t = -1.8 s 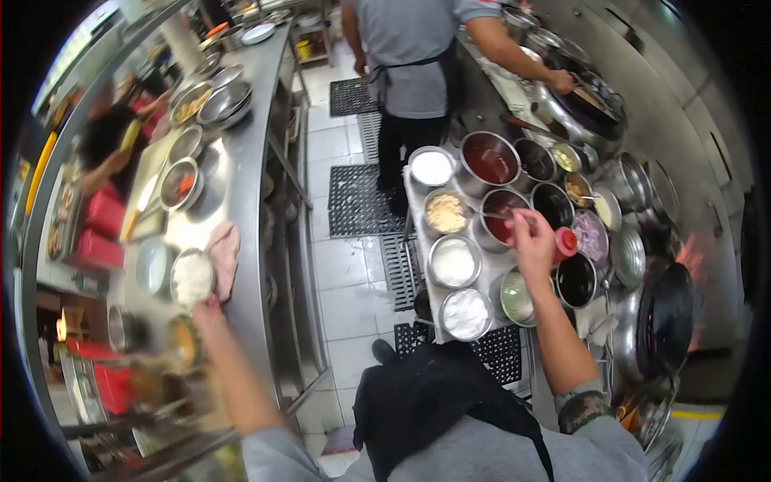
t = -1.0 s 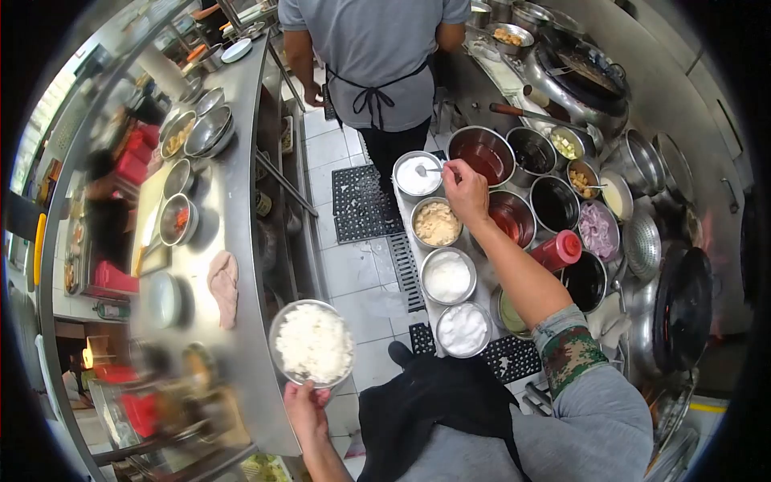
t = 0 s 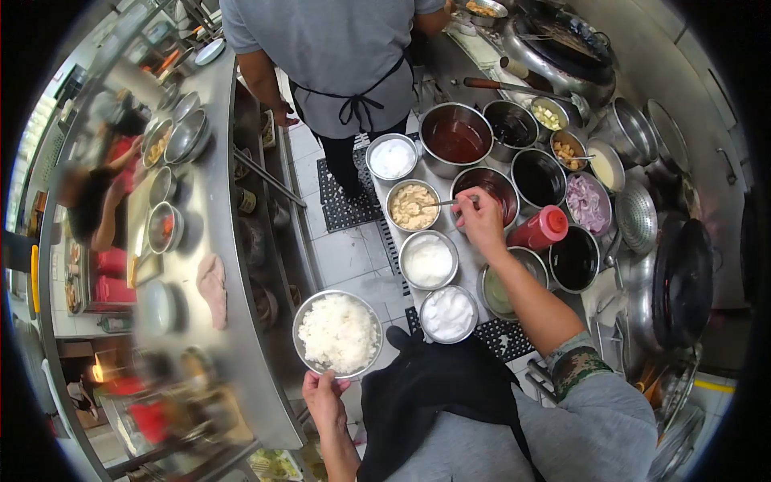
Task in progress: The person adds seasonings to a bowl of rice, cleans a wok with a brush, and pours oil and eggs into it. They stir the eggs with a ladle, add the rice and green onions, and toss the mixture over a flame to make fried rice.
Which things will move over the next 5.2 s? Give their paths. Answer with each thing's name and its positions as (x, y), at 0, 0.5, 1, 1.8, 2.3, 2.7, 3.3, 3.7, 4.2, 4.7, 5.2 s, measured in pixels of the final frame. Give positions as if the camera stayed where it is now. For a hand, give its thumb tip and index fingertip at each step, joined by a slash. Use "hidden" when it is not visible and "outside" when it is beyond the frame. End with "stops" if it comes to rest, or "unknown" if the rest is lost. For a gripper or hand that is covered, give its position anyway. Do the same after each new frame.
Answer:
steel bowl of white rice: (337, 334) (344, 314) (344, 302) (352, 309) (367, 306) (395, 326) (622, 266) (644, 210) (638, 213) stops
small metal seasoning spoon: (438, 204) (435, 204) (444, 207) (446, 263) (445, 263) (460, 286) (450, 276) (443, 269) stops
left hand: (329, 370)/(326, 373) (332, 348)/(330, 353) (333, 336)/(331, 341) (335, 340)/(334, 345) (348, 335)/(343, 341) (366, 359)/(363, 362) (595, 295)/(597, 295) (631, 218)/(632, 219) (631, 230)/(629, 234) (615, 389)/(617, 370) (477, 459)/(482, 443)
right hand: (462, 197)/(458, 199) (454, 200)/(452, 202) (477, 202)/(472, 204) (472, 269)/(469, 269) (477, 278)/(474, 275) (470, 305)/(480, 292) (630, 338)/(630, 330) (627, 362)/(628, 355) (629, 357)/(628, 350) (587, 355)/(585, 345) (508, 419)/(508, 405)

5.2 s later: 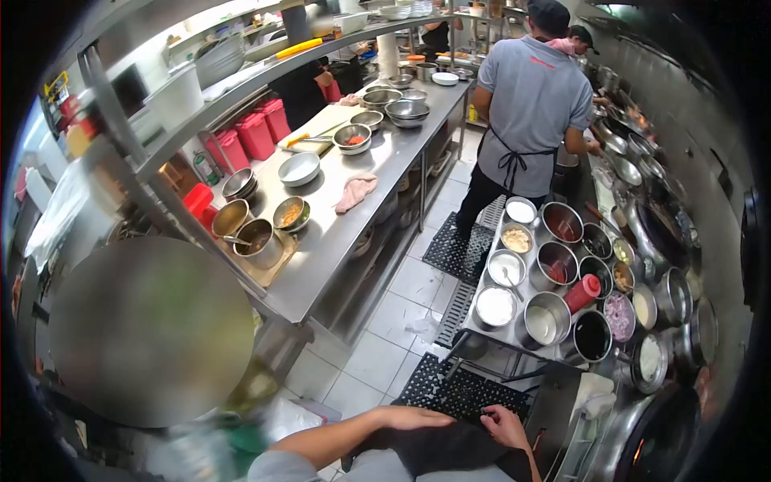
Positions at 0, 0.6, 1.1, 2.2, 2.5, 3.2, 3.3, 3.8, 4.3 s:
bamboo wok brush: outside outside outside outside hidden hidden (657, 450) (652, 433) (653, 435)
left hand: (444, 421)/(447, 425) (418, 388)/(417, 377) (371, 403)/(366, 398) (637, 467)/(646, 459) (632, 471)/(634, 464) stops
right hand: (482, 419)/(488, 412) (465, 447)/(471, 444) (474, 454)/(481, 451) outside unknown

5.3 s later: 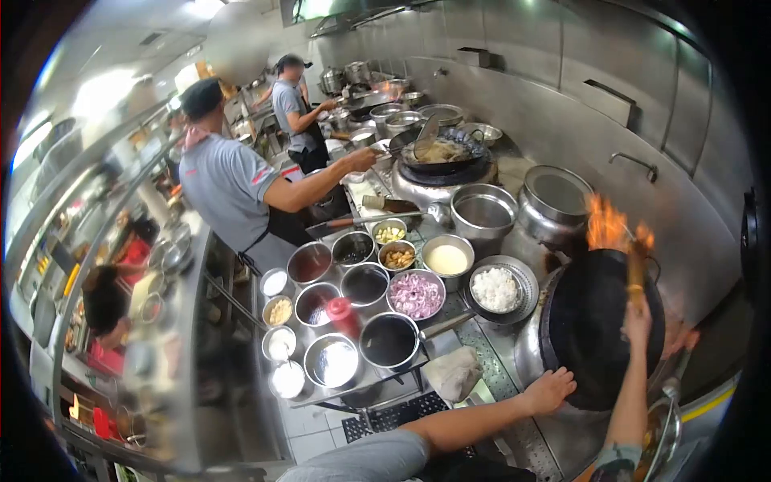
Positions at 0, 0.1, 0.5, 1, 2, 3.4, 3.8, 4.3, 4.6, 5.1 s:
bamboo wok brush: (635, 284) (600, 294) (662, 344) (617, 317) (628, 379) (579, 323) (637, 315) (648, 319) (661, 367) (572, 460)
right hand: (631, 304)/(637, 295) (602, 310)/(609, 297) (663, 365)/(669, 345) (618, 336)/(626, 319) (631, 390)/(633, 371) (580, 347)/(589, 327) (628, 338)/(636, 333) (644, 343)/(646, 338) (658, 385)/(662, 386) (555, 475)/(573, 473)

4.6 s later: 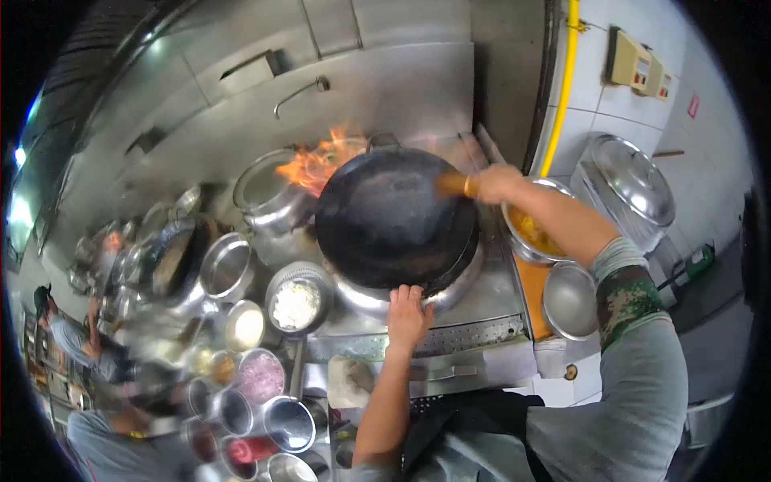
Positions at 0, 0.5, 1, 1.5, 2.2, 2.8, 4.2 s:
large black wok: (395, 219) (387, 222) (391, 220) (391, 220) (394, 221) (398, 242) (408, 227)
bamboo wok brush: (467, 187) (500, 311) (384, 269) (415, 255) (511, 134) (497, 324) (497, 324)
long steel ladle with wooden handle: (553, 215) (553, 215) (553, 215) (553, 215) (553, 215) (553, 215) (571, 260)
left hand: (429, 308)/(421, 293) (426, 311)/(418, 292) (441, 399)/(439, 379) (393, 412)/(384, 403) (433, 298)/(425, 289) (432, 313)/(426, 310) (429, 299)/(423, 297)
right hand: (482, 199)/(487, 194) (502, 334)/(513, 314) (405, 276)/(405, 265) (434, 250)/(428, 240) (523, 164)/(522, 140) (550, 283)/(557, 262) (579, 297)/(581, 277)

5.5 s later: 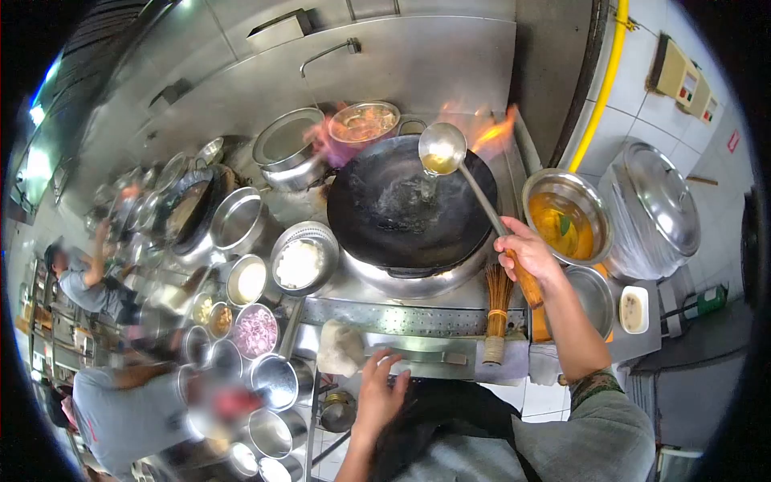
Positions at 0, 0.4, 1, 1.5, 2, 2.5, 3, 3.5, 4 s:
long steel ladle with wooden handle: (485, 207) (530, 213) (586, 260) (431, 247) (475, 240) (595, 266) (537, 256) (489, 264) (443, 271)
left hand: (407, 374)/(398, 358) (430, 279)/(421, 275) (431, 324)/(415, 293) (385, 421)/(396, 409) (384, 427)/(398, 418) (442, 424)/(450, 414) (439, 446)/(443, 434) outside outside
right hand: (502, 244)/(496, 222) (564, 241)/(544, 230) (586, 321)/(602, 288) (447, 290)/(457, 261) (508, 284)/(505, 266) (588, 327)/(602, 295) (544, 273)/(536, 281) (460, 259)/(448, 245) (444, 287)/(447, 283)

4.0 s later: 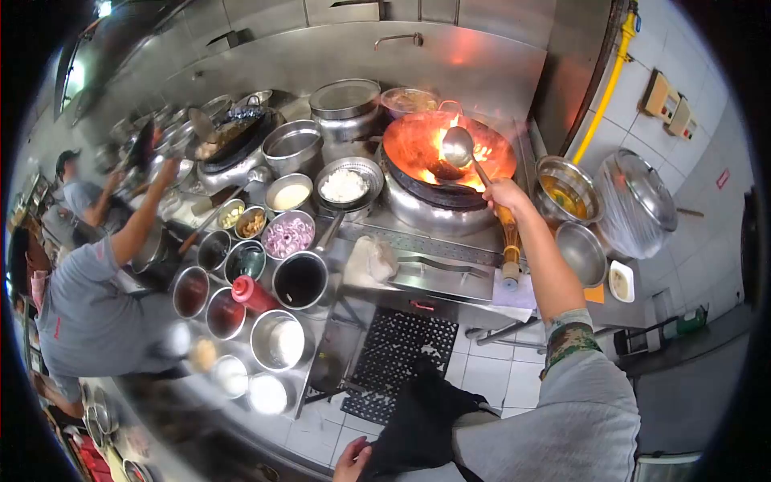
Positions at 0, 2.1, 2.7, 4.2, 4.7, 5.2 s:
long steel ladle with wooden handle: (484, 181) hidden (290, 373) outside outside outside
left hand: (368, 447)/(365, 439) outside outside unknown
right hand: (484, 194)/(485, 192) (491, 202)/(491, 193) (317, 405)/(316, 414) outside outside outside

